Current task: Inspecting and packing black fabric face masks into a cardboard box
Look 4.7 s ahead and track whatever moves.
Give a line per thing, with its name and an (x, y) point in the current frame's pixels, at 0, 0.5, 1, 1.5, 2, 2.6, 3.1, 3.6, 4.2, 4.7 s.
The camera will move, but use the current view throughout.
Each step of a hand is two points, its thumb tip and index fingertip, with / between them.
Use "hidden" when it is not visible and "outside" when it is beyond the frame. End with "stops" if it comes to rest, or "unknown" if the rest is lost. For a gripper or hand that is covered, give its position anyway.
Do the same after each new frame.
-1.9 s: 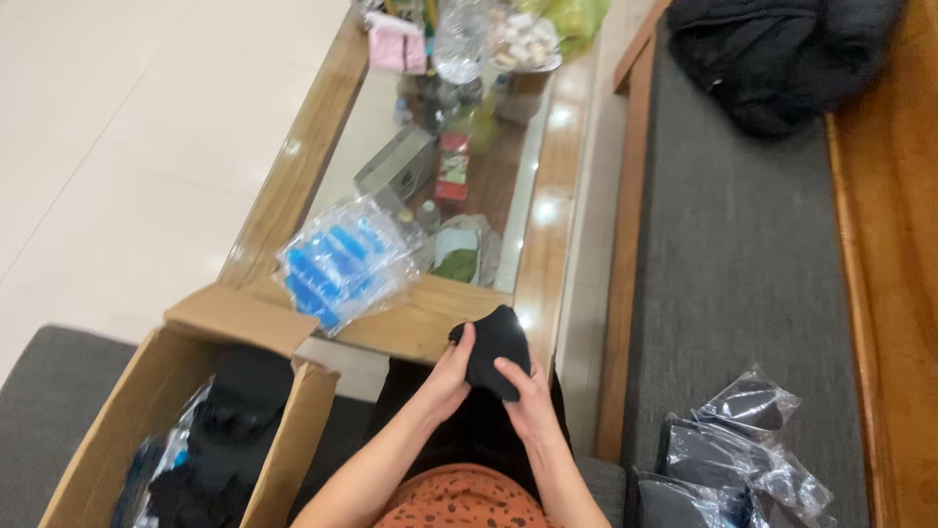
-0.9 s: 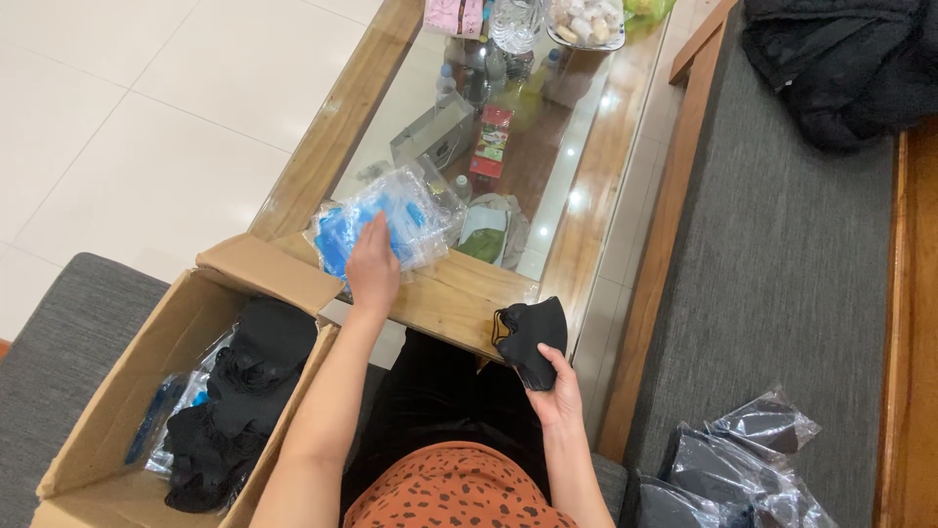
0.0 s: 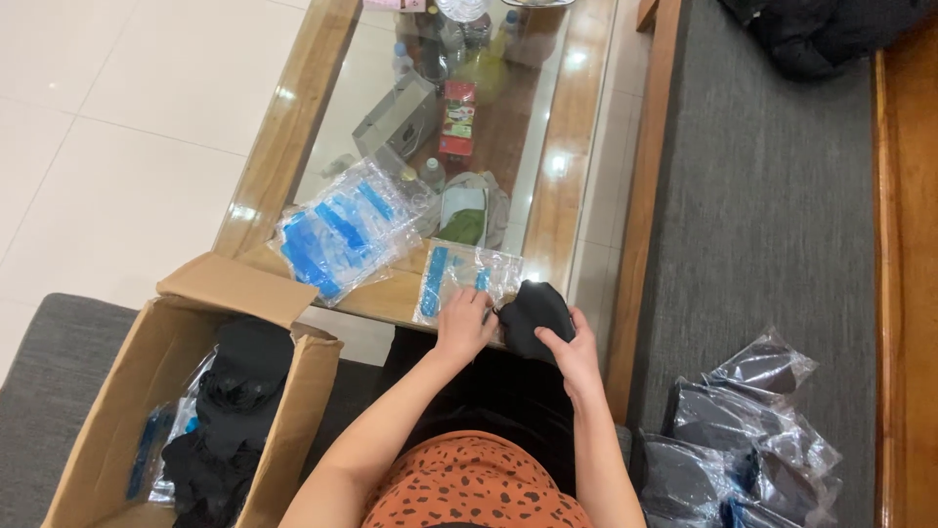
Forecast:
small stack of black face masks: (536, 318) (541, 310) (529, 319) (535, 316) (514, 329) (525, 326) (471, 303) (518, 310) (525, 310) (533, 314)
clear plastic bag with blue stripe: (469, 286) (470, 279) (486, 268) (510, 271) (479, 285) (516, 326) (475, 305) (518, 311) (525, 312) (534, 315)
left hand: (494, 317)/(487, 308) (480, 312)/(479, 310) (495, 311)/(492, 313) (494, 311)/(438, 274) (493, 314)/(488, 294) (466, 316)/(477, 294) (462, 303)/(470, 295) (494, 328)/(499, 268) (494, 311)/(501, 290) (505, 314)/(512, 288)
right hand: (536, 330)/(552, 309) (542, 320)/(564, 302) (521, 323)/(541, 304) (531, 314)/(544, 300) (525, 337)/(529, 314) (548, 327)/(555, 308) (543, 324)/(593, 288) (526, 332)/(541, 296) (530, 329)/(550, 294) (527, 328)/(548, 301)

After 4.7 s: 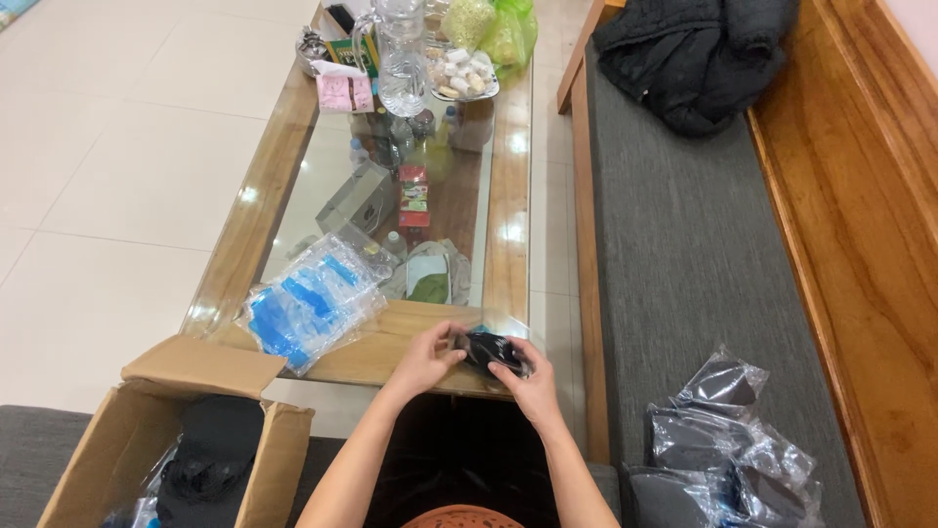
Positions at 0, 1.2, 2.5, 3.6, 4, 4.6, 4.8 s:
small stack of black face masks: (492, 352) (742, 482) (688, 383) stops
clear plastic bag with blue stripe: (492, 351) (748, 484) (691, 384) stops
left hand: (467, 356)/(470, 330) (472, 432)/(478, 423) (432, 445)/(439, 428) (210, 420)/(174, 429) (214, 416)/(182, 428) (216, 423)/(160, 419) (224, 417)/(173, 413)
right hand: (488, 365)/(504, 337) (753, 489)/(770, 498) (539, 411)/(536, 404) (480, 428)/(473, 423) stops

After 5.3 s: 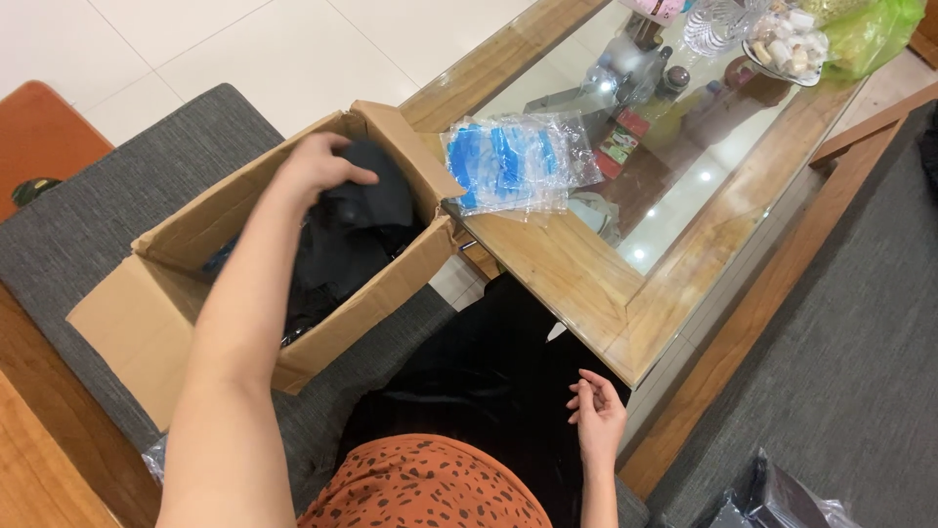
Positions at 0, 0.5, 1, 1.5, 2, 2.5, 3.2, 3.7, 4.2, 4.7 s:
thick stack of black face masks: (369, 186) (524, 236) (615, 316) (609, 321) (605, 311) (550, 312) (539, 305) (532, 303) (547, 309) (551, 308)
black fabric face mask: hidden hidden hidden hidden hidden hidden (580, 306) (635, 328) (643, 329) (656, 336)
left hand: (374, 181)/(353, 145) (515, 244)/(516, 209) (613, 341)/(659, 302) (607, 325)/(646, 311) (586, 372)/(588, 344) (561, 333)/(566, 324) (566, 330)/(545, 306) (553, 327)/(548, 300) (569, 335)/(555, 306) (568, 333)/(554, 308)
right hand: (583, 381)/(579, 373) (574, 355)/(604, 329) (613, 337)/(635, 326) (620, 340)/(635, 325) (615, 338)/(643, 327) (571, 342)/(613, 324) (576, 339)/(576, 328) (649, 350)/(654, 352) (641, 349)/(654, 345) (603, 330)/(625, 315)

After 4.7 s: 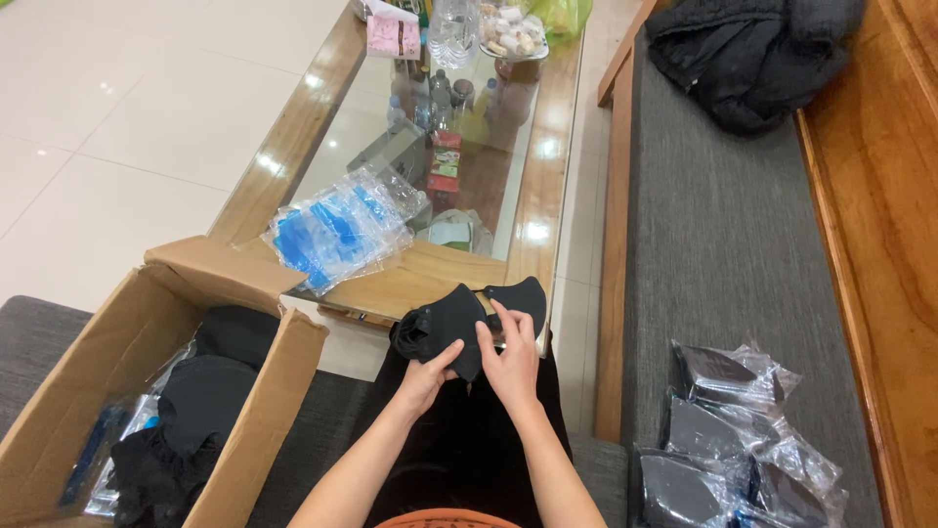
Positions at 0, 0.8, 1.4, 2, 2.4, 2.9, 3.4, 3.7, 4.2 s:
black fabric face mask: hidden (462, 316) (516, 295) (520, 301) stops
left hand: (462, 343)/(446, 328) (462, 337)/(442, 325) (450, 335)/(442, 324) (455, 339)/(446, 324) (457, 340)/(448, 323) (458, 338)/(448, 320) (477, 353)/(456, 333) (479, 355)/(450, 336) (462, 340)/(442, 325)
right hand: (479, 326)/(491, 303) (466, 339)/(471, 329) (524, 325)/(523, 321) (535, 326)/(550, 311) (528, 331)/(539, 317) (505, 325)/(518, 307) (480, 328)/(492, 294) (482, 325)/(479, 322) (474, 346)/(472, 338)

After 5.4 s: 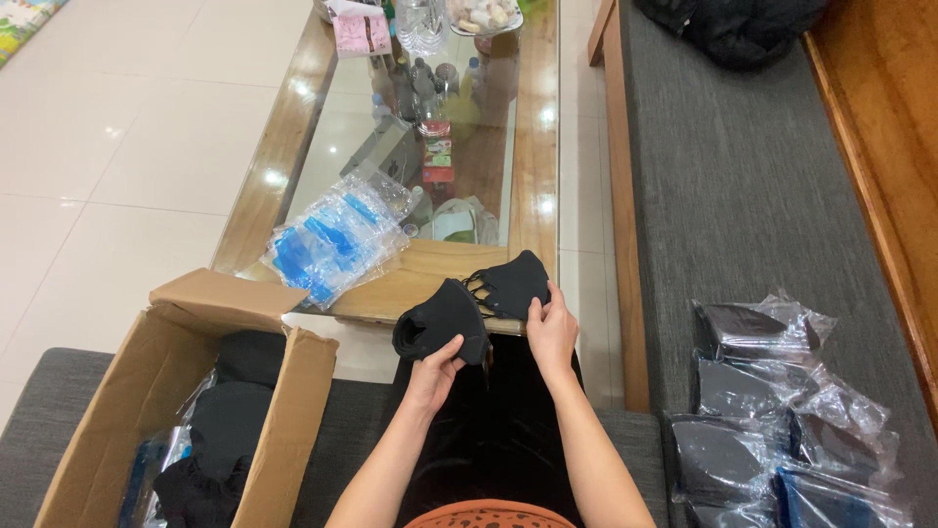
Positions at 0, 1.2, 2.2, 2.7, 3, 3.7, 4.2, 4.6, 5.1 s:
black fabric face mask: hidden hidden (465, 311) (460, 313) (504, 284) (518, 288) (516, 288) (522, 293) (522, 293)
right hand: (537, 303)/(548, 287) (481, 335)/(496, 300) (475, 338)/(476, 325) (481, 333)/(480, 324) (527, 313)/(528, 304) (539, 312)/(551, 295) (537, 311)/(545, 294) (491, 325)/(506, 302) (479, 344)/(491, 310)

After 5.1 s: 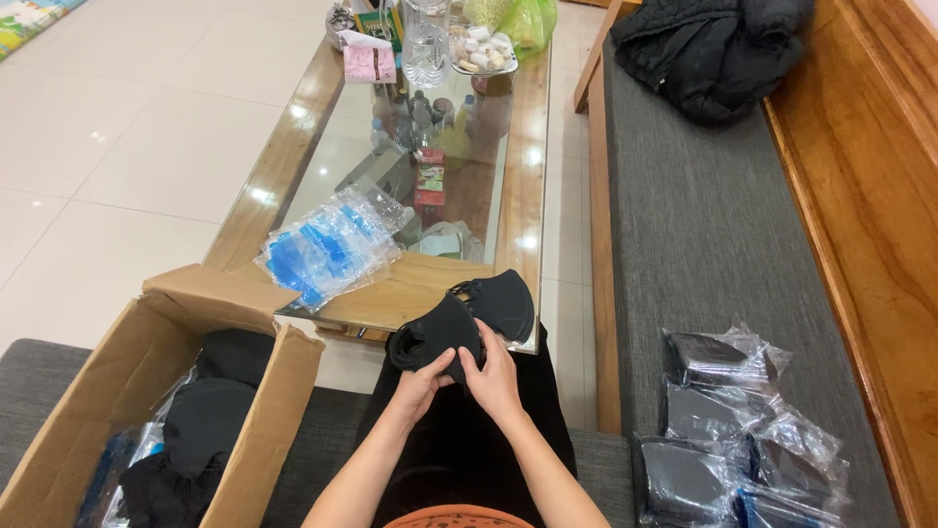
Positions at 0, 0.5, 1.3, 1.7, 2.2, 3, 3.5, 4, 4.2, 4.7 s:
black fabric face mask: hidden hidden (451, 320) (466, 315) (504, 302) stops
left hand: (454, 348)/(440, 331) (456, 352)/(440, 334) (453, 349)/(437, 332) (447, 347)/(442, 338) (448, 349)/(444, 341) (448, 357)/(441, 341) (454, 353)/(446, 337) (458, 356)/(448, 338) (470, 362)/(450, 346) (467, 362)/(444, 346)
right hand: (461, 348)/(474, 317) (463, 348)/(475, 311) (463, 346)/(463, 340) (491, 328)/(493, 322) (524, 317)/(533, 307) (519, 319)/(524, 306) (471, 334)/(484, 312) (467, 341)/(480, 305) (474, 334)/(476, 306) (470, 334)/(477, 323)

